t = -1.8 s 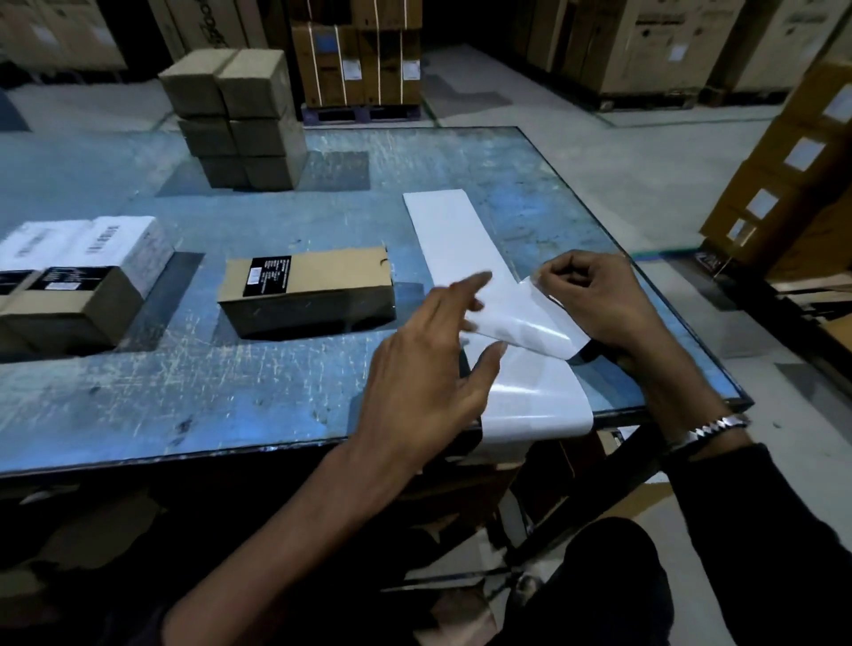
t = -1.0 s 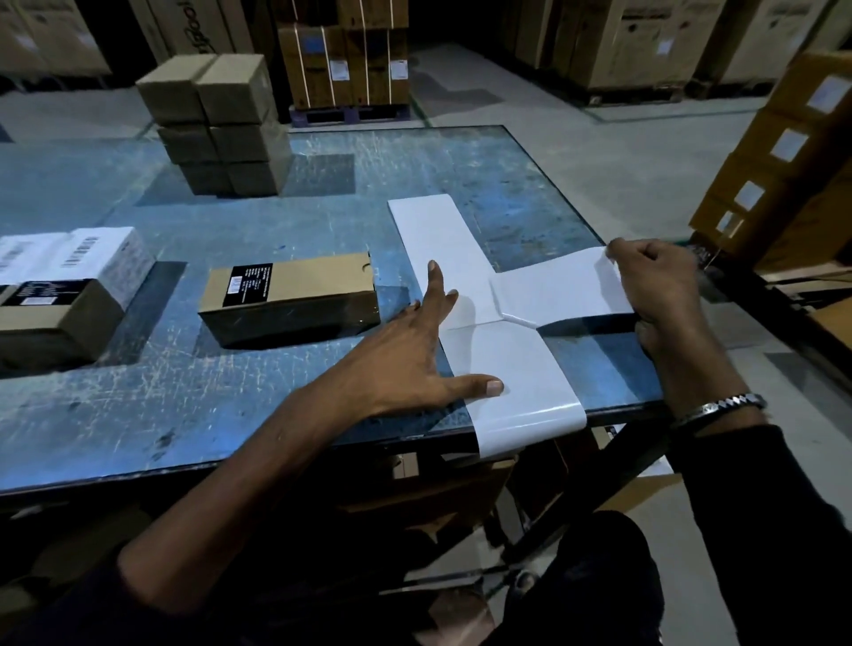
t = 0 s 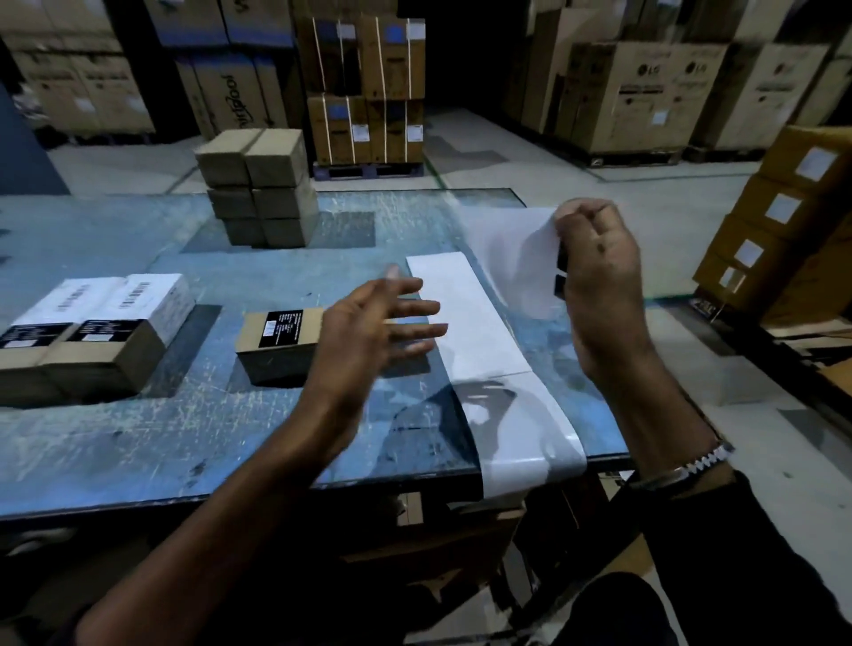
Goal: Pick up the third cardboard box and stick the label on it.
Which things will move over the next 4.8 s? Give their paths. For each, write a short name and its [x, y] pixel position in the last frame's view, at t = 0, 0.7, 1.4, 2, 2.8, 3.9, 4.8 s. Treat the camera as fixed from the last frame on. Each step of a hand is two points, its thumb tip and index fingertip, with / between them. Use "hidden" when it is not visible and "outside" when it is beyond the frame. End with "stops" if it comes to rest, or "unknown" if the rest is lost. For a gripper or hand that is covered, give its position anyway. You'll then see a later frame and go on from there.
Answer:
white shipping label with barcode: [516, 257] [339, 283] [344, 289] [358, 305] [352, 326] [351, 333] [351, 333]
left hand: [395, 271]/[422, 290] [299, 232]/[318, 246] [311, 242]/[325, 268] [323, 272]/[334, 291] [329, 289]/[338, 303] [335, 290]/[341, 308] [336, 287]/[343, 307]
right hand: [551, 213]/[547, 224] [379, 220]/[386, 209] [379, 320]/[357, 257] [386, 333]/[371, 272] [361, 355]/[380, 301] [376, 365]/[378, 305] [372, 361]/[378, 306]

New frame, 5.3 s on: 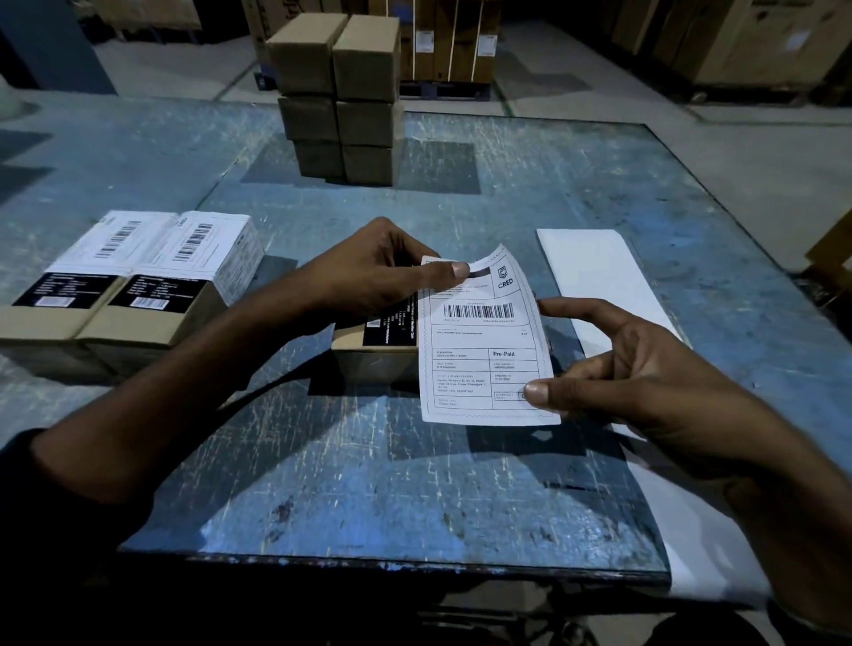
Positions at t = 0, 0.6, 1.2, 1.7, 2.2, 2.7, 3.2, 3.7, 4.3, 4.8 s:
small brown cardboard box with black sticker: [423, 338] [423, 338] [425, 343] [424, 342] [424, 339] [425, 340] [424, 339] [427, 339] [426, 337] [433, 287]
white shipping label with barcode: [483, 337] [484, 334] [479, 320] [480, 334] [484, 334] [477, 340] [476, 338] [484, 341] [485, 340] [477, 291]
left hand: [463, 271]/[459, 297] [459, 275]/[455, 295] [417, 306]/[424, 311] [424, 316]/[428, 309] [424, 317]/[428, 311] [425, 319]/[427, 313] [427, 299]/[424, 311] [396, 293]/[413, 307] [415, 374]/[427, 332] [421, 320]/[425, 278]
right hand: [534, 401]/[529, 306] [560, 343]/[555, 300] [400, 356]/[416, 278] [520, 319]/[481, 277] [527, 298]/[473, 275] [495, 319]/[448, 281] [467, 329]/[432, 270] [510, 305]/[490, 242] [517, 277]/[486, 240] [529, 140]/[511, 197]

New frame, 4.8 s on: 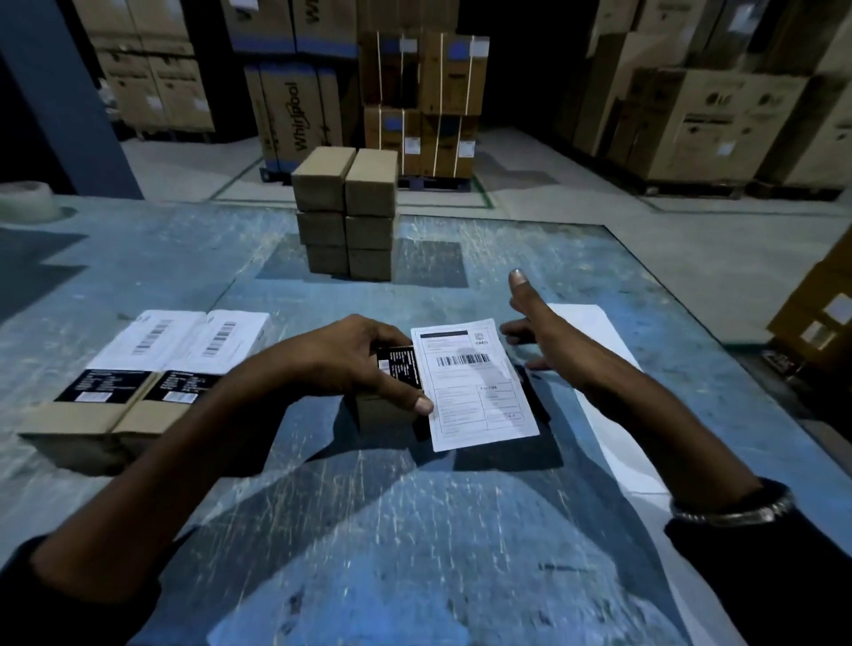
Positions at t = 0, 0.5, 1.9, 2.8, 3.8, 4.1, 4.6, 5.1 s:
small brown cardboard box with black sticker: [433, 378] [433, 355] [432, 306] [443, 306] [435, 311] [436, 318] stops
white shipping label with barcode: [471, 382] [471, 365] [477, 331] [479, 342] [465, 351] [469, 357] stops
left hand: [423, 410]/[425, 370] [428, 391]/[428, 338] [449, 301]/[391, 270] [452, 299]/[392, 247] [424, 283]/[391, 257] [406, 286]/[405, 269] [409, 289]/[414, 273] [417, 286]/[411, 259]
right hand: [508, 266]/[495, 299] [497, 277]/[464, 326] [534, 253]/[495, 248] [540, 271]/[505, 247] [491, 287]/[487, 263] [519, 277]/[505, 264] [506, 283]/[522, 249] [458, 288]/[492, 252]

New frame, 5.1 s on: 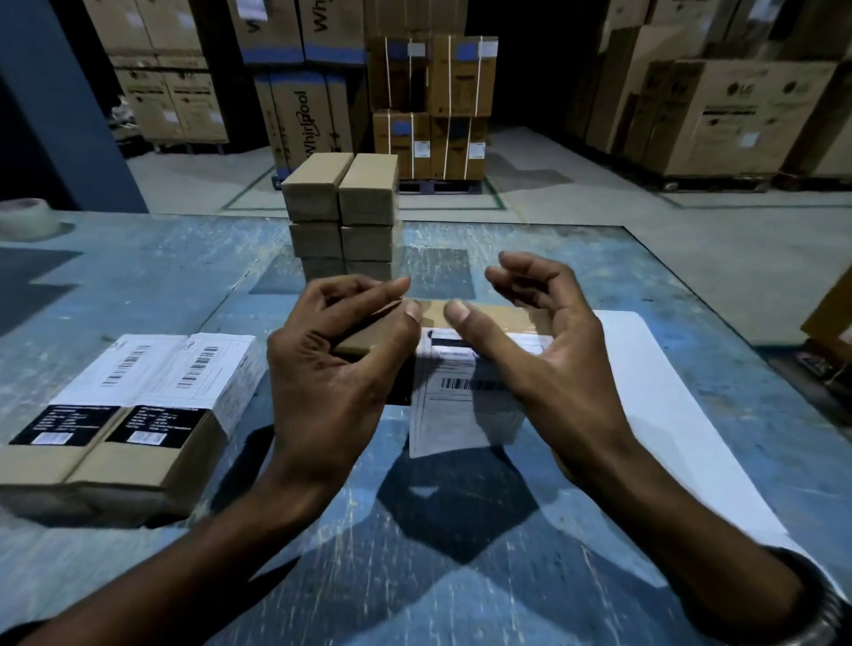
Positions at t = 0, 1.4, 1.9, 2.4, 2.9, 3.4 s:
small brown cardboard box with black sticker: [437, 349] [442, 334] [452, 327] [461, 320] [467, 345] [460, 353]
white shipping label with barcode: [469, 392] [479, 373] [501, 357] [521, 342] [519, 352] [517, 364]
right hand: [456, 310]/[497, 265] [525, 277]/[494, 252] unknown

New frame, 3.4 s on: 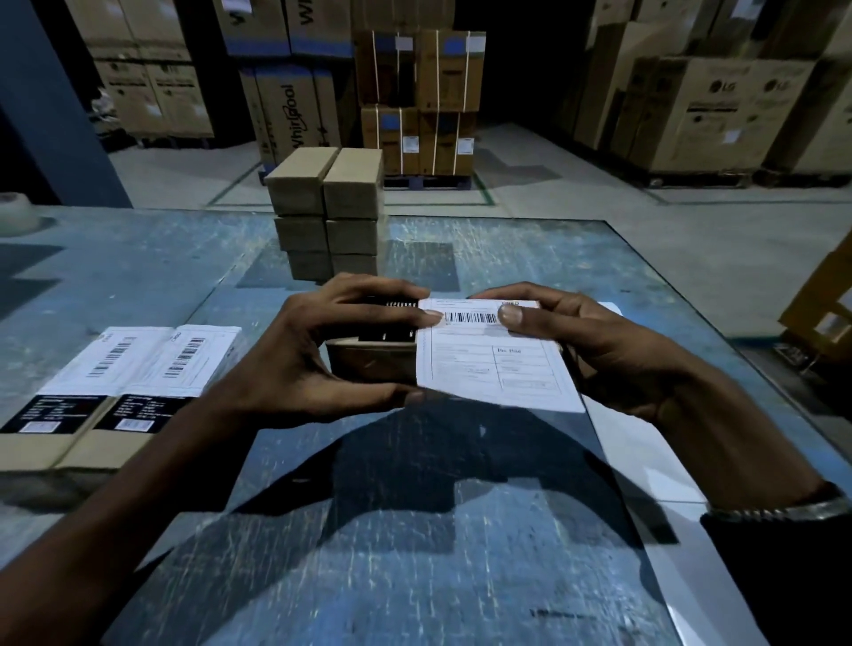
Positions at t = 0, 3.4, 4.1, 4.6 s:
small brown cardboard box with black sticker: [439, 340] [448, 397] [440, 396] [432, 396]
white shipping label with barcode: [493, 349] [459, 377] [445, 377] [447, 374]
left hand: [406, 392]/[417, 311] [462, 419]/[427, 328] [451, 421]/[415, 298] [459, 424]/[416, 293]
right hand: [501, 322]/[475, 311] [458, 352]/[455, 361] [447, 347]/[439, 358] [436, 359]/[434, 346]

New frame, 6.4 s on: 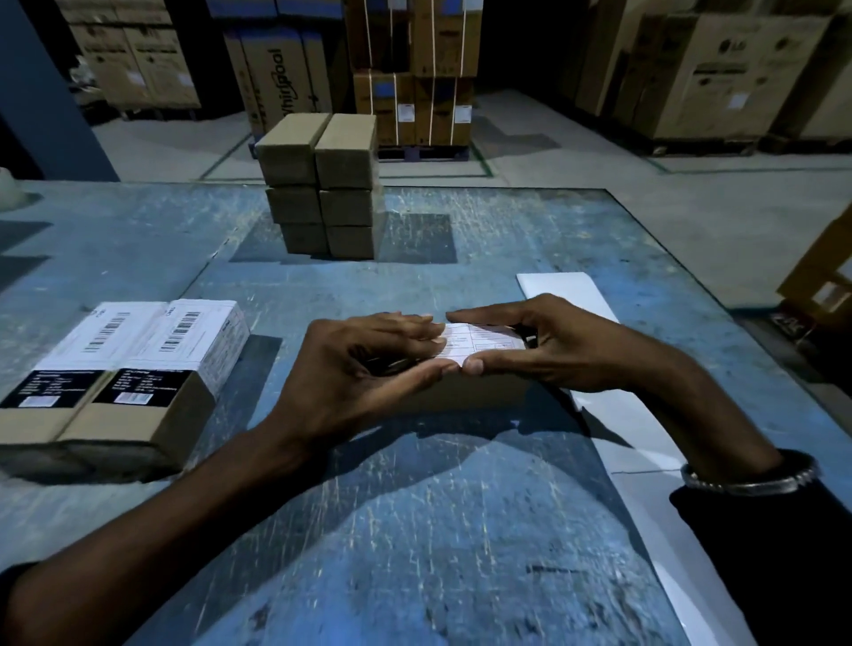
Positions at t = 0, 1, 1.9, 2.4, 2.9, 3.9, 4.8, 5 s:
small brown cardboard box with black sticker: [442, 370] [434, 370] [429, 375] [432, 376] [420, 360] [426, 350] stops
white shipping label with barcode: [479, 342] [476, 343] [471, 347] [469, 347] [428, 333] [440, 319] stops
right hand: [476, 367]/[447, 313] [523, 334]/[487, 325] [532, 387]/[483, 335] [486, 306]/[459, 302] [453, 337]/[418, 297] [467, 294]/[443, 262] [429, 317]/[403, 295] [451, 289]/[436, 278]

